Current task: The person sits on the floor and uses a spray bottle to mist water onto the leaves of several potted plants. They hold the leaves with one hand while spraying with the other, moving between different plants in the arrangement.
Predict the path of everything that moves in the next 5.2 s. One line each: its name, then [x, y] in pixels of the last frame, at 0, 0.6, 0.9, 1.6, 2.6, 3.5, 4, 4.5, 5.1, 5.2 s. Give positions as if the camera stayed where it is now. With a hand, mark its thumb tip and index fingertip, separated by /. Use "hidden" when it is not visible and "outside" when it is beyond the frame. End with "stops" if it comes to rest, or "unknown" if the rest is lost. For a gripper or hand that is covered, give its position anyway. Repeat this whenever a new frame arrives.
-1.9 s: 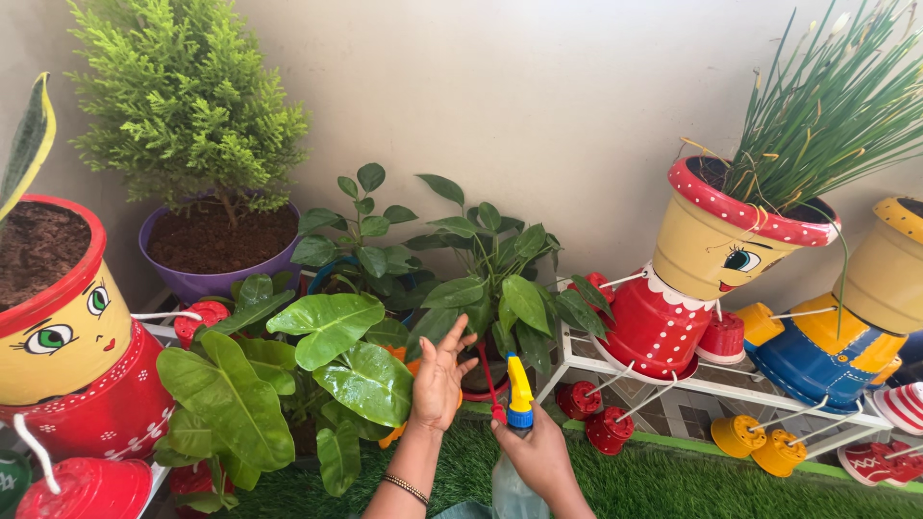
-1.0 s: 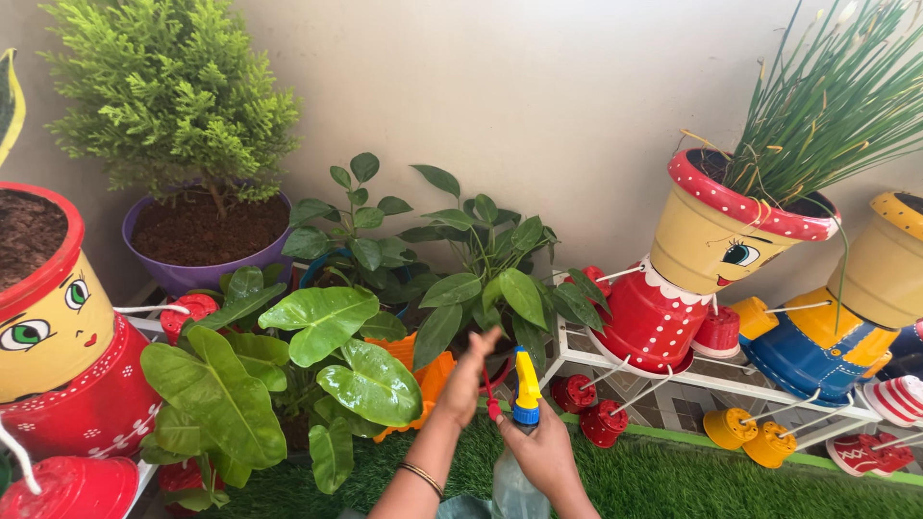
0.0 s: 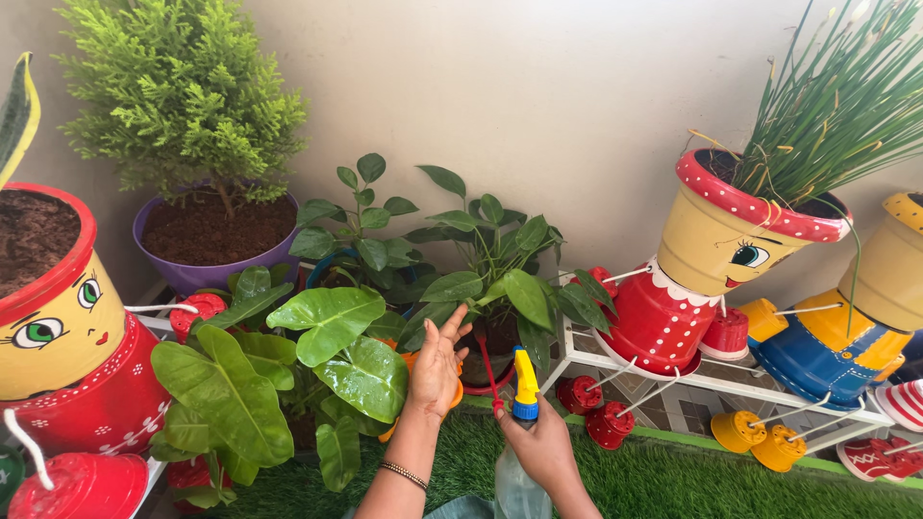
clear spray bottle with yellow and blue nozzle: [522, 453] [528, 459] [543, 468] [531, 459] [527, 458] [529, 457] [530, 458] [526, 458] [518, 463] [520, 463]
left hand: [425, 322]/[466, 307] [452, 330]/[491, 316] [507, 351]/[539, 349] [433, 322]/[479, 309] [436, 327]/[482, 318] [434, 329]/[479, 321] [448, 329]/[475, 335] [457, 328]/[469, 311] [482, 341]/[500, 337] [482, 341]/[501, 339]
right hand: [499, 413]/[515, 404] [507, 423]/[525, 414] [526, 432]/[543, 414] [511, 419]/[527, 408] [505, 421]/[523, 412] [507, 421]/[524, 409] [508, 420]/[524, 409] [504, 423]/[520, 416] [496, 431]/[510, 415] [496, 430]/[507, 413]

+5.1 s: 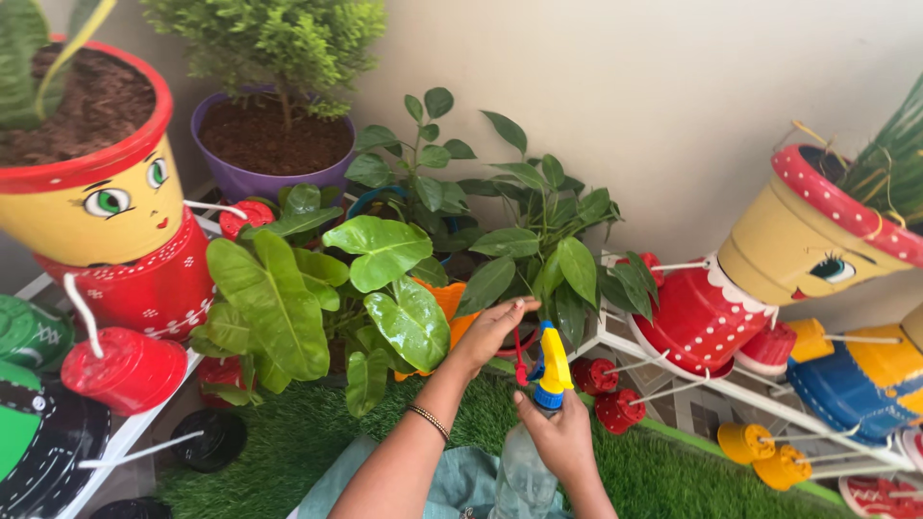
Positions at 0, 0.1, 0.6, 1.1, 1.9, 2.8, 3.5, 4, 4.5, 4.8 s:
clear spray bottle with yellow and blue nozzle: [534, 434] [536, 434] [541, 422] [547, 418] [520, 388] [508, 347] [523, 357] [536, 341] [557, 322] [561, 320]
left hand: [519, 307]/[536, 307] [519, 307]/[536, 310] [513, 303]/[511, 280] [513, 302]/[501, 282] [514, 308]/[518, 304] [506, 298]/[507, 248] [520, 301]/[528, 268] [527, 306]/[535, 278] [547, 363]/[555, 306] [562, 348]/[565, 308]
right hand: [517, 398]/[533, 386] [517, 397]/[530, 383] [522, 396]/[536, 371] [525, 399]/[540, 372] [504, 348]/[514, 328] [491, 291]/[514, 278] [512, 299]/[531, 291] [528, 278]/[545, 271] [550, 253]/[564, 246] [552, 254]/[565, 248]

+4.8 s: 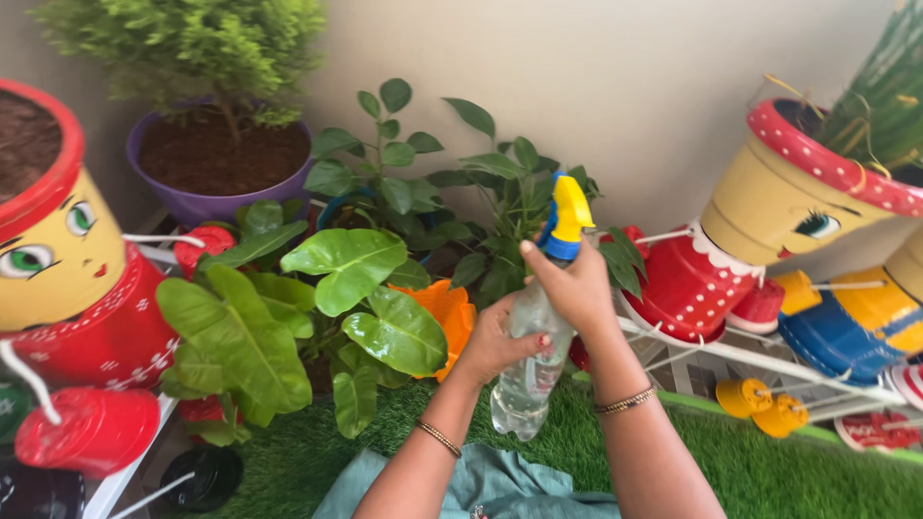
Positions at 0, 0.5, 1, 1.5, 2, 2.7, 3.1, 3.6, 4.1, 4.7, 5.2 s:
clear spray bottle with yellow and blue nozzle: [544, 311] [532, 307] [537, 329] [539, 346] [543, 355] [545, 360] [547, 363] [546, 363] [544, 369] [534, 359] [517, 343]
left hand: [547, 340]/[547, 297] [538, 332]/[537, 294] [544, 342]/[543, 310] [547, 360]/[548, 324] [551, 372]/[554, 336] [553, 377]/[555, 340] [552, 372]/[554, 348] [551, 370]/[553, 343] [541, 361]/[547, 347] [531, 355]/[537, 341] [514, 338]/[521, 317]
right hand: [527, 246]/[540, 238] [510, 243]/[524, 238] [511, 259]/[526, 256] [531, 273]/[545, 270] [546, 285]/[561, 287] [550, 292]/[563, 278] [537, 295]/[547, 283] [530, 297]/[541, 284] [515, 303]/[532, 293] [501, 299]/[516, 285] [482, 284]/[499, 272]

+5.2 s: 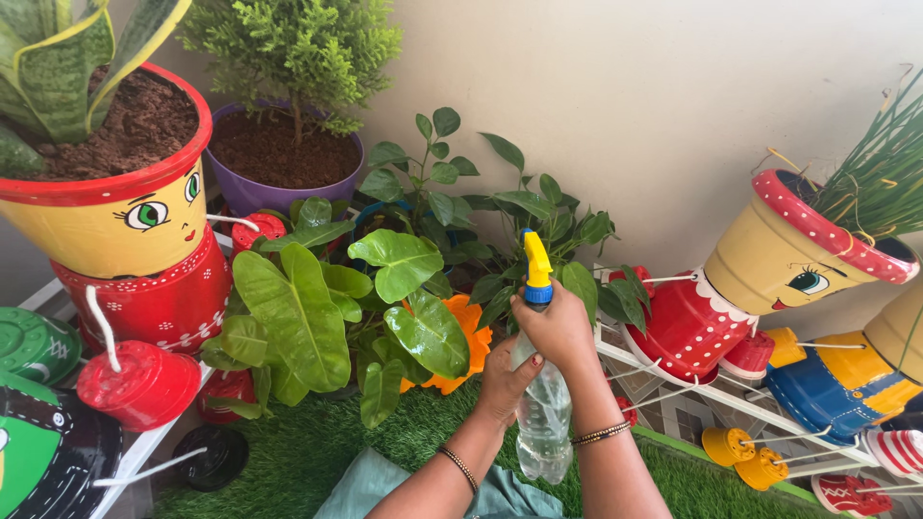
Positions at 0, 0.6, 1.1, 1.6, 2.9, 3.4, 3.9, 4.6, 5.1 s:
clear spray bottle with yellow and blue nozzle: [541, 360] [539, 360] [549, 371] [559, 386] [562, 408] [560, 403] [549, 381] [553, 387] [560, 396]
left hand: [540, 354]/[545, 337] [539, 356]/[544, 337] [549, 363]/[555, 345] [559, 376]/[565, 365] [547, 391]/[552, 364] [548, 386]/[550, 361] [532, 365]/[542, 347] [538, 369]/[546, 344] [560, 378]/[559, 356]
right hand: [515, 301]/[530, 292] [514, 300]/[528, 291] [532, 303]/[547, 298] [539, 318]/[557, 313] [525, 355]/[539, 340] [522, 347]/[533, 333] [513, 324]/[532, 314] [520, 328]/[537, 320] [547, 329]/[561, 323]

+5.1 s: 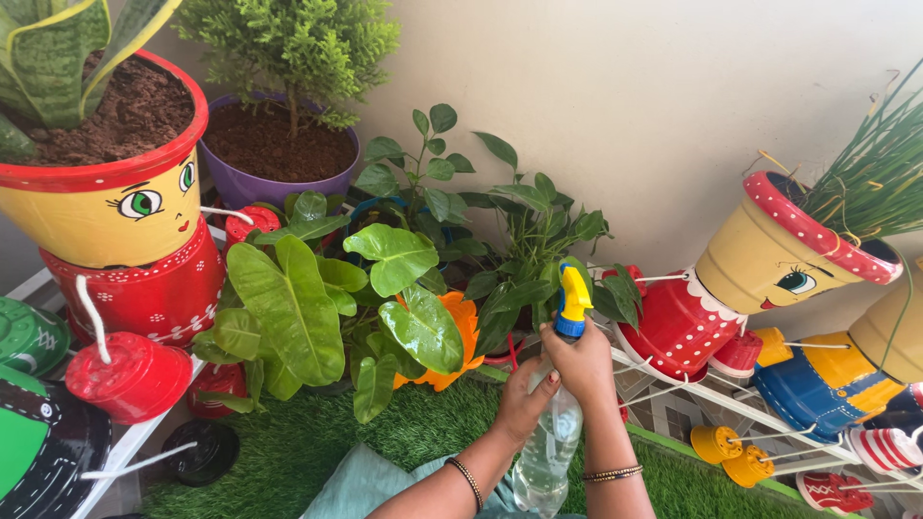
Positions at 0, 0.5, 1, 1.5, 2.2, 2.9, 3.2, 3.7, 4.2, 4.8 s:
clear spray bottle with yellow and blue nozzle: [557, 394] [559, 396] [575, 418] [600, 450] [556, 455] [560, 446] [567, 450] stops
left hand: [556, 376]/[556, 354] [562, 382]/[559, 356] [575, 403]/[577, 378] [578, 428]/[605, 422] [499, 328]/[516, 329] [481, 307]/[479, 297] [490, 313]/[480, 293] [543, 371]/[540, 336] [545, 370]/[541, 337] [541, 360]/[533, 355]
right hand: [544, 328]/[558, 322] [552, 328]/[566, 321] [563, 351]/[579, 350] [585, 397]/[600, 396] [526, 420]/[543, 398] [532, 412]/[551, 397] [540, 418]/[558, 394] stops

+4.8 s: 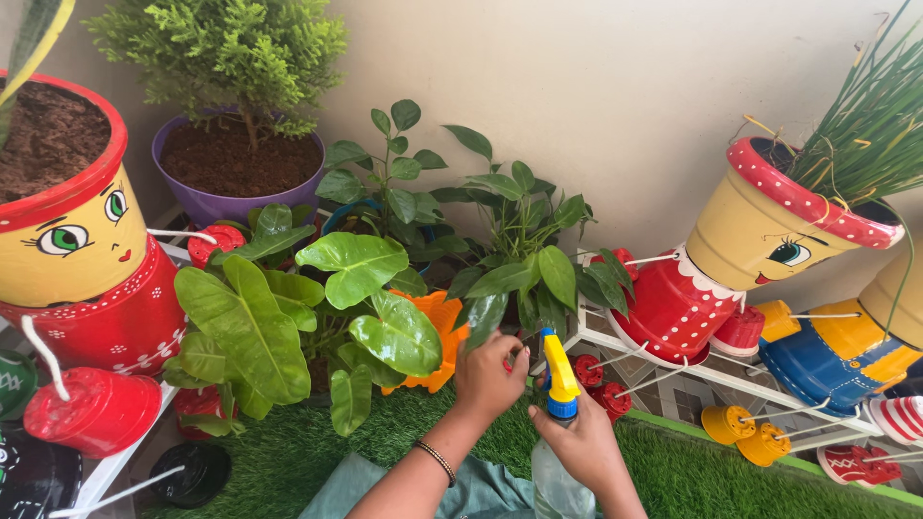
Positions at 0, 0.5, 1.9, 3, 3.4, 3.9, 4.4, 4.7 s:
clear spray bottle with yellow and blue nozzle: [561, 443] [553, 435] [545, 367] [546, 388] [543, 410] [556, 429] [576, 436] [582, 436]
left hand: [524, 351]/[517, 347] [483, 298]/[500, 289] [478, 301]/[502, 294] [485, 302]/[505, 293] [487, 304]/[504, 294] [501, 314]/[522, 313] [509, 325]/[528, 323] [518, 332]/[535, 332]
right hand: [532, 411]/[545, 385] [519, 402]/[538, 376] [535, 311]/[546, 298] [525, 338]/[537, 324] [518, 367]/[532, 352] [534, 386]/[551, 371] [560, 388]/[575, 383] [573, 386]/[587, 379]

